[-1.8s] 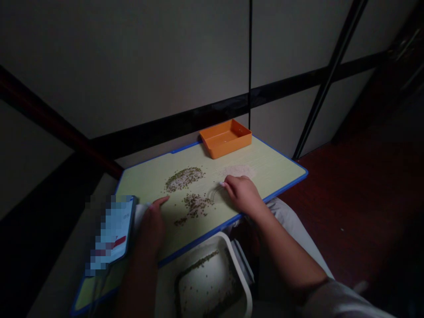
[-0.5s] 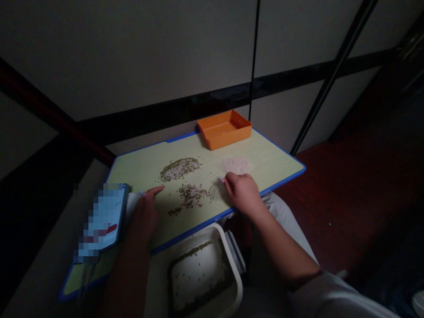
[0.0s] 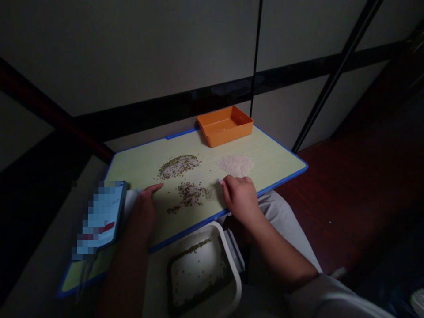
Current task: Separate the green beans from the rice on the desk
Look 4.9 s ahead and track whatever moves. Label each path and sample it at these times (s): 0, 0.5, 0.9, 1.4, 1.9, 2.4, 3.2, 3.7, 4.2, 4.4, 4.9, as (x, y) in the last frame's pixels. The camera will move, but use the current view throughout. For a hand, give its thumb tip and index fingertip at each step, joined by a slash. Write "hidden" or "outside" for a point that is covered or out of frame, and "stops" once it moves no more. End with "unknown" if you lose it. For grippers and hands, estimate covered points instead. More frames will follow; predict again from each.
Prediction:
clear plastic protractor: (215, 191) (211, 193) (207, 194) (210, 197) (207, 200) (210, 196) (209, 196) (205, 198) (207, 199) (211, 195) (211, 195)
right hand: (221, 183)/(223, 188) (216, 184)/(218, 190) (211, 186)/(214, 191) (217, 188)/(219, 194) (214, 192)/(216, 198) (215, 188)/(218, 193) (216, 188)/(218, 193) (210, 191)/(212, 197) (212, 190)/(215, 196) (216, 187)/(219, 193) (216, 187)/(218, 192)

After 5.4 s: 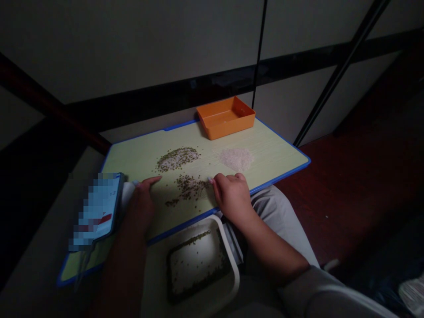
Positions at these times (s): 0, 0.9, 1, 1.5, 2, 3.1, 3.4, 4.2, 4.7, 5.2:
clear plastic protractor: (207, 189) (205, 193) (204, 195) (203, 197) (207, 194) (206, 192) (207, 192) (206, 193) (202, 196) (202, 197)
right hand: (212, 181)/(215, 187) (211, 184)/(214, 191) (209, 186)/(212, 192) (207, 188)/(210, 193) (211, 186)/(214, 192) (210, 182)/(213, 188) (211, 183)/(214, 190) (209, 183)/(212, 190) (205, 187)/(209, 192) (205, 187)/(209, 192)

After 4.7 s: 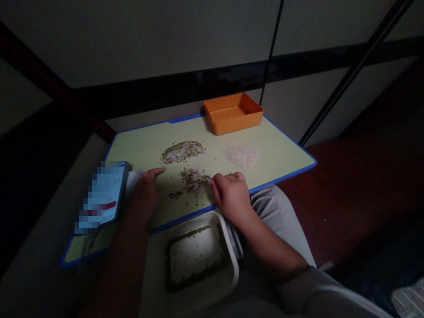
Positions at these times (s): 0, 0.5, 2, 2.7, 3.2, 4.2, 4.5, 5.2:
clear plastic protractor: (207, 190) (207, 191) (194, 198) (195, 200) (224, 183) (197, 202) (205, 194) (212, 190)
right hand: (211, 181)/(214, 187) (210, 181)/(214, 186) (197, 188)/(203, 192) (197, 190)/(202, 194) (230, 175)/(228, 183) (198, 217)/(195, 210) (207, 208)/(205, 201) (216, 201)/(213, 195)

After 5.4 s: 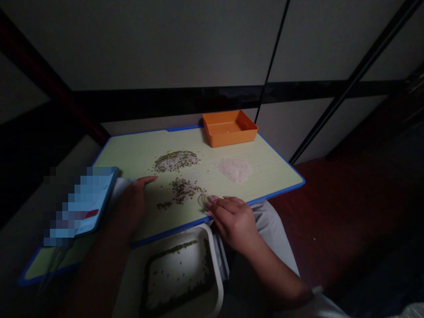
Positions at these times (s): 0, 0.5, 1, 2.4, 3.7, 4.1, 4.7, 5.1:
clear plastic protractor: (206, 202) (209, 197) (214, 190) (222, 182) (269, 172) (268, 168) (259, 179) (247, 183)
right hand: (209, 213)/(206, 208) (213, 210)/(209, 204) (217, 201)/(214, 197) (226, 187)/(224, 182) (278, 178)/(285, 172) (264, 179)/(266, 173) (249, 187)/(254, 181) (237, 192)/(248, 191)

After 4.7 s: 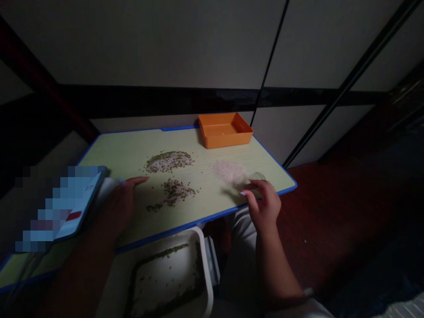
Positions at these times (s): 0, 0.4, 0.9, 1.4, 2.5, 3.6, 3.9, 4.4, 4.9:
clear plastic protractor: (253, 182) (241, 186) (236, 185) (228, 178) (198, 167) (183, 183) (181, 190) (177, 197) (199, 193)
right hand: (242, 190)/(248, 184) (231, 194)/(242, 194) (228, 189)/(238, 190) (224, 177)/(235, 178) (200, 166)/(197, 163) (185, 180)/(185, 183) (180, 186)/(182, 189) (177, 193)/(180, 195) (206, 189)/(205, 190)

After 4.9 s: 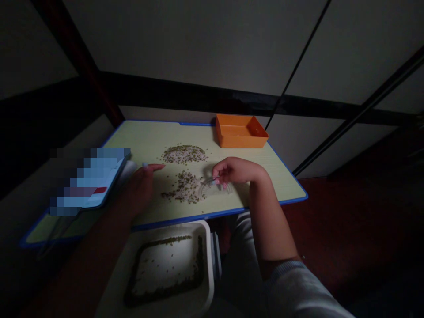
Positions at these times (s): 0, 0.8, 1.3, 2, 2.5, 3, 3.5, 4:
clear plastic protractor: (212, 187) (209, 192) (216, 196) (212, 202) (211, 194) (211, 197) (212, 195) (213, 194)
right hand: (218, 184)/(218, 185) (213, 189)/(215, 190) (219, 194)/(222, 193) (214, 201)/(221, 200) (215, 193)/(221, 194) stops

